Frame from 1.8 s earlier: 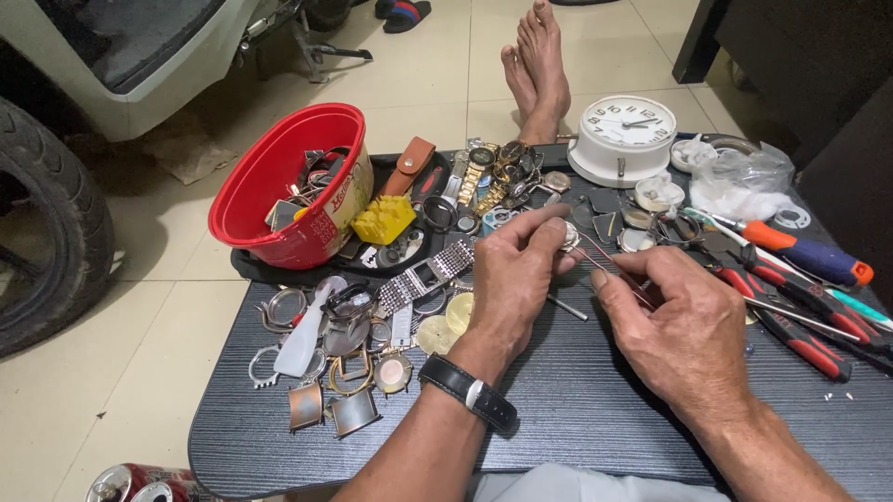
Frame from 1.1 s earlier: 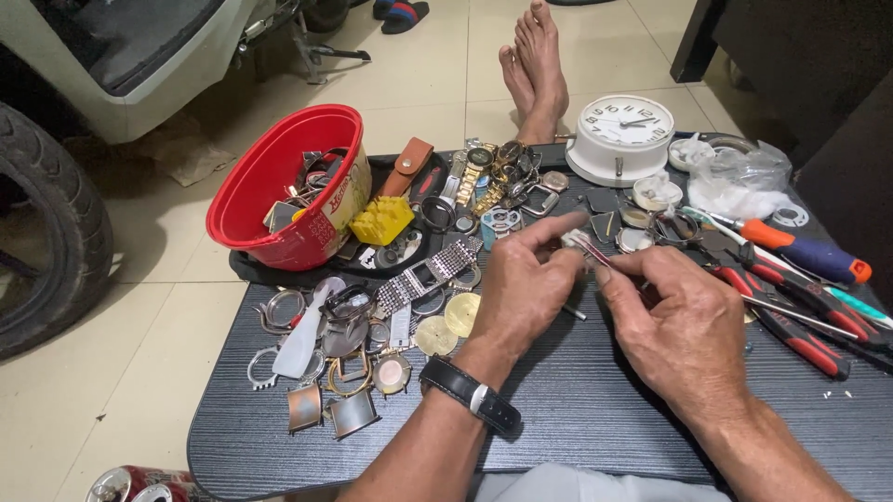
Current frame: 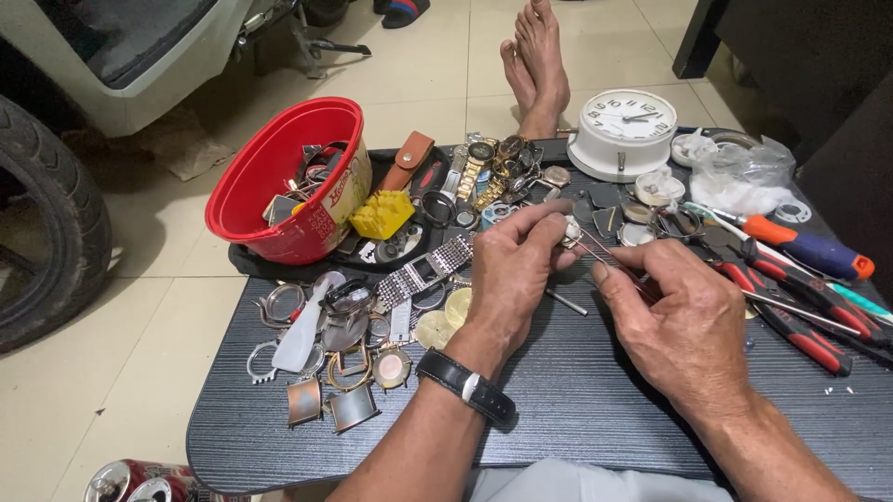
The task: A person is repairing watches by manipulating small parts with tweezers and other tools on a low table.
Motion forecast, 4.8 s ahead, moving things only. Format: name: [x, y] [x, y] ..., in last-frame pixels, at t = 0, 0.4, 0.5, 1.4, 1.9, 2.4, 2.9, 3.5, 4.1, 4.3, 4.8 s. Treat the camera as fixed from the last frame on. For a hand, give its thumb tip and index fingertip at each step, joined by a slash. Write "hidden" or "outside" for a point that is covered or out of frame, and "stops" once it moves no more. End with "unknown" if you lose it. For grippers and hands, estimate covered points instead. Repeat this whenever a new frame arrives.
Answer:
left hand: [565, 223]/[572, 205] [576, 232]/[585, 213] [565, 227]/[576, 212] [570, 229]/[581, 213] [564, 226]/[571, 207] [548, 195]/[577, 210] [550, 194]/[582, 215] [551, 224]/[556, 198] [557, 222]/[557, 200] [551, 221]/[547, 199] [563, 209]/[573, 226]

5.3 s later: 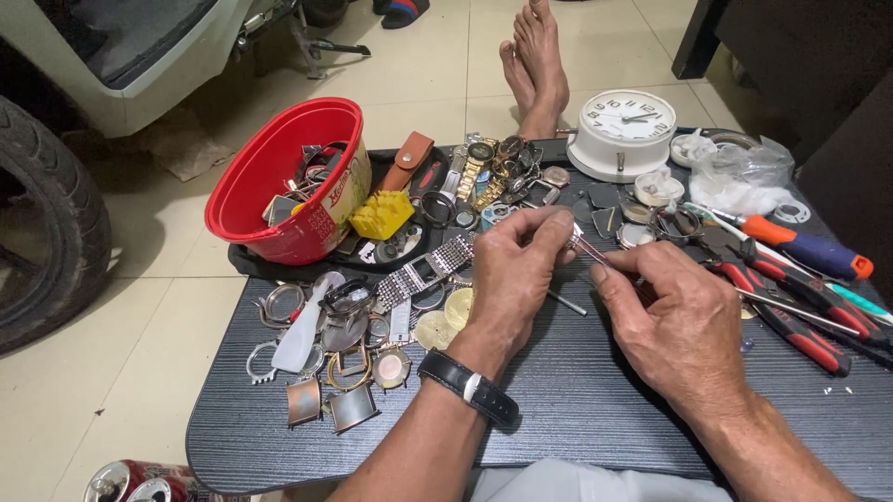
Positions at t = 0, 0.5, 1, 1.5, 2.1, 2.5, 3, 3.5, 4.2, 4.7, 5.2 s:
small round watch case: [571, 236] [556, 224] [563, 224] [570, 235] [574, 239] [577, 241] [573, 245] [567, 241] stops
small white cotton wad: [576, 230] [565, 234] [569, 232] [573, 230] [577, 235] [582, 238] [576, 230] [572, 234] [564, 236] [564, 235] [567, 245]
left hand: [570, 224]/[570, 215] [558, 226]/[550, 198] [562, 226]/[557, 200] [561, 241]/[578, 212] [568, 234]/[579, 220] [573, 258]/[580, 213] [573, 267]/[566, 204] [572, 259]/[561, 206] [569, 260]/[551, 200] [575, 257]/[551, 197] [553, 238]/[572, 213]

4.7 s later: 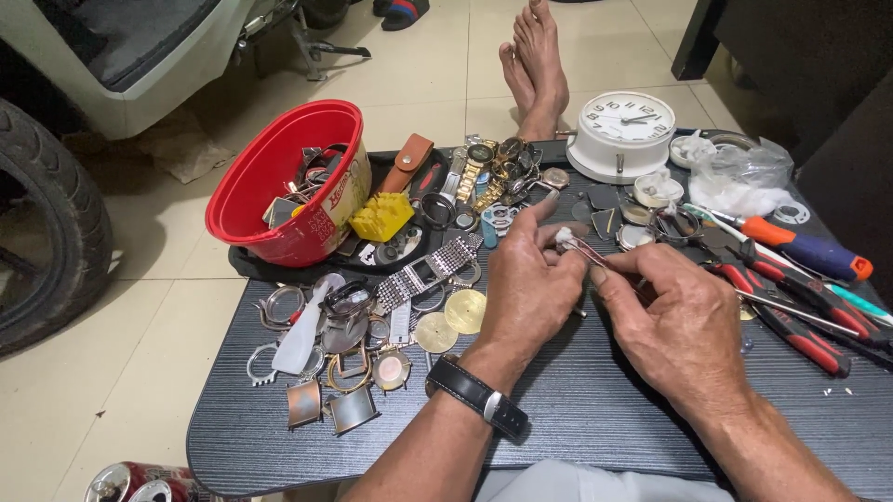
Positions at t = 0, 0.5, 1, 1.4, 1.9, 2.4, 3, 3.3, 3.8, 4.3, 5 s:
pink tweezers: [606, 266] [606, 268] [615, 261] [614, 262] [614, 264] [614, 260] [611, 262] [614, 262] [621, 259] [626, 260] [627, 262]
small round watch case: [565, 241] [562, 237] [561, 234] [571, 243] [568, 235] [561, 235] [561, 236] [569, 242] [554, 226] hidden hidden
small white cotton wad: [564, 237] [567, 247] [575, 232] [576, 228] [575, 229] [574, 231] [571, 236] [575, 235] [580, 227] [582, 225] [626, 211]
left hand: [575, 259]/[551, 199] [553, 239]/[571, 214] [552, 235]/[563, 213] [564, 224]/[580, 233] [566, 228]/[575, 229] [558, 242]/[563, 211] [561, 253]/[552, 202] [572, 263]/[562, 204] [567, 241]/[548, 205] [534, 155]/[527, 169] [594, 215]/[593, 244]
right hand: [602, 279]/[604, 275] [605, 284]/[606, 281] [614, 277]/[618, 269] [610, 276]/[612, 267] [604, 282]/[607, 267] [614, 274]/[613, 267] [610, 279]/[610, 271] [613, 276]/[612, 269] [619, 273]/[621, 263] stops

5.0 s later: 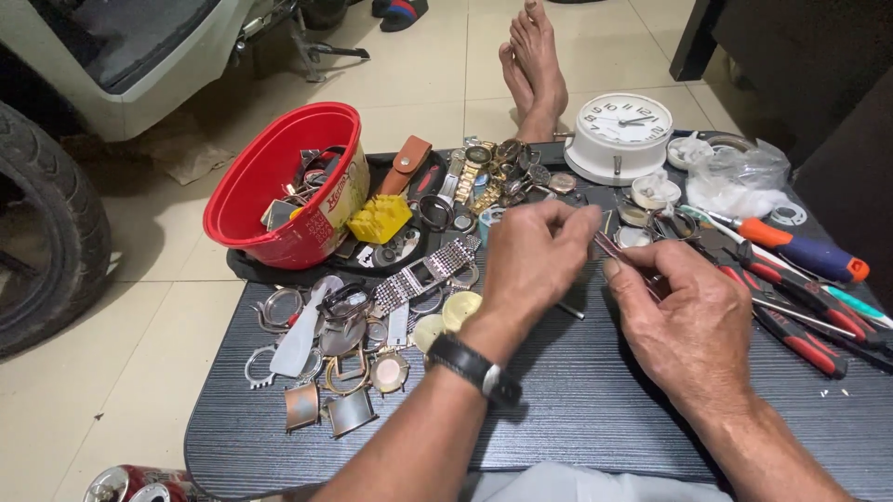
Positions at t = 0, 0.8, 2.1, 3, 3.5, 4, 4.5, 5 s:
pink tweezers: [627, 264] [697, 207] [721, 228] stops
small white cotton wad: [626, 212] [667, 199] hidden hidden hidden hidden hidden hidden
left hand: [593, 216]/[593, 245] [562, 234]/[567, 234] [581, 274]/[565, 293] [488, 200]/[480, 210] [467, 179]/[460, 175] [544, 253]/[513, 224] [560, 265]/[525, 228] [562, 262]/[521, 235]
right hand: [619, 273]/[622, 260] [707, 204]/[718, 202] [590, 300]/[587, 303] [599, 289]/[597, 290] [600, 286]/[596, 287] [602, 303]/[586, 289] stops

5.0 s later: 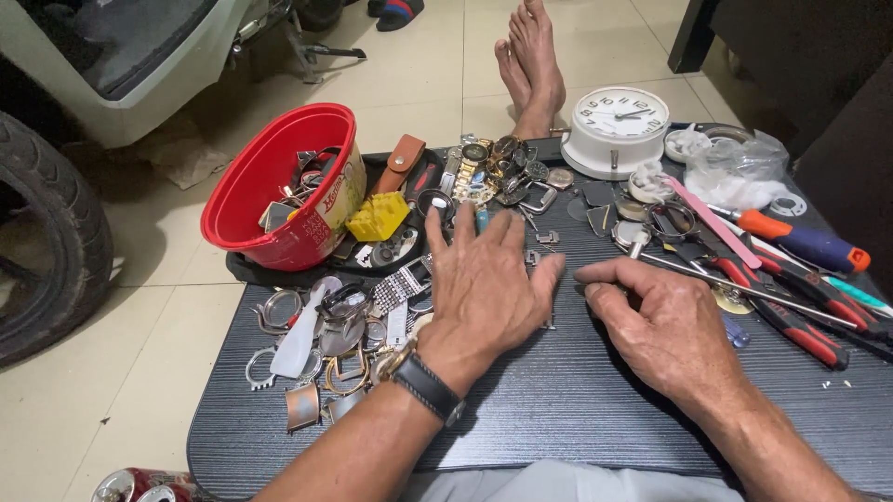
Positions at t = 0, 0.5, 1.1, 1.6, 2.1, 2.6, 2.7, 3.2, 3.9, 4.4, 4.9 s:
short metal rod: [425, 376] [425, 376] [425, 376] [425, 376] [425, 376] [425, 376] [425, 376] [447, 367] [467, 360] stops
long thin metal rod: [749, 290] [749, 290] [749, 290] [749, 290] [749, 290] [749, 290] [749, 290] [735, 289] [723, 297] stops
left hand: [557, 258]/[516, 233] [572, 274]/[541, 224] [570, 300]/[523, 239] [509, 291]/[487, 260] [472, 254]/[464, 239] [472, 222]/[463, 249] [467, 216]/[457, 241] [520, 229]/[517, 232] [527, 229]/[552, 230] [515, 194]/[530, 197] [538, 182]/[532, 182]
right hand: [599, 297]/[583, 285] [606, 291]/[591, 274] [606, 291]/[591, 275] [593, 293]/[587, 277] [559, 293]/[570, 288] [566, 288]/[572, 286] [569, 288]/[572, 285] [557, 261]/[573, 208] [572, 268]/[568, 221] [578, 253]/[584, 208] [580, 248]/[584, 204]

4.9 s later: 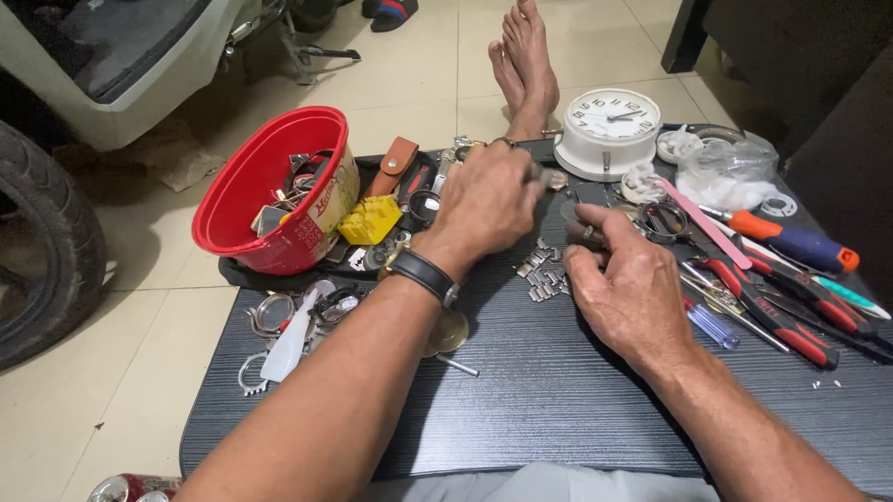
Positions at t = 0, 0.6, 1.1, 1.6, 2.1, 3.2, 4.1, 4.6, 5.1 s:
left hand: [533, 187]/[528, 186] [517, 208]/[518, 196] [512, 270]/[512, 259] [544, 303]/[533, 299] [517, 274]/[525, 242] [545, 282]/[541, 246] [409, 202]/[419, 203] [558, 272]/[558, 265] [536, 271]/[519, 244]
right hand: [575, 254]/[579, 210] [579, 258]/[573, 216] [594, 275]/[573, 230] [585, 292]/[580, 261] [598, 298]/[588, 287] [577, 295]/[574, 307] [513, 323]/[508, 318] [568, 277]/[555, 288] [585, 287]/[589, 283]

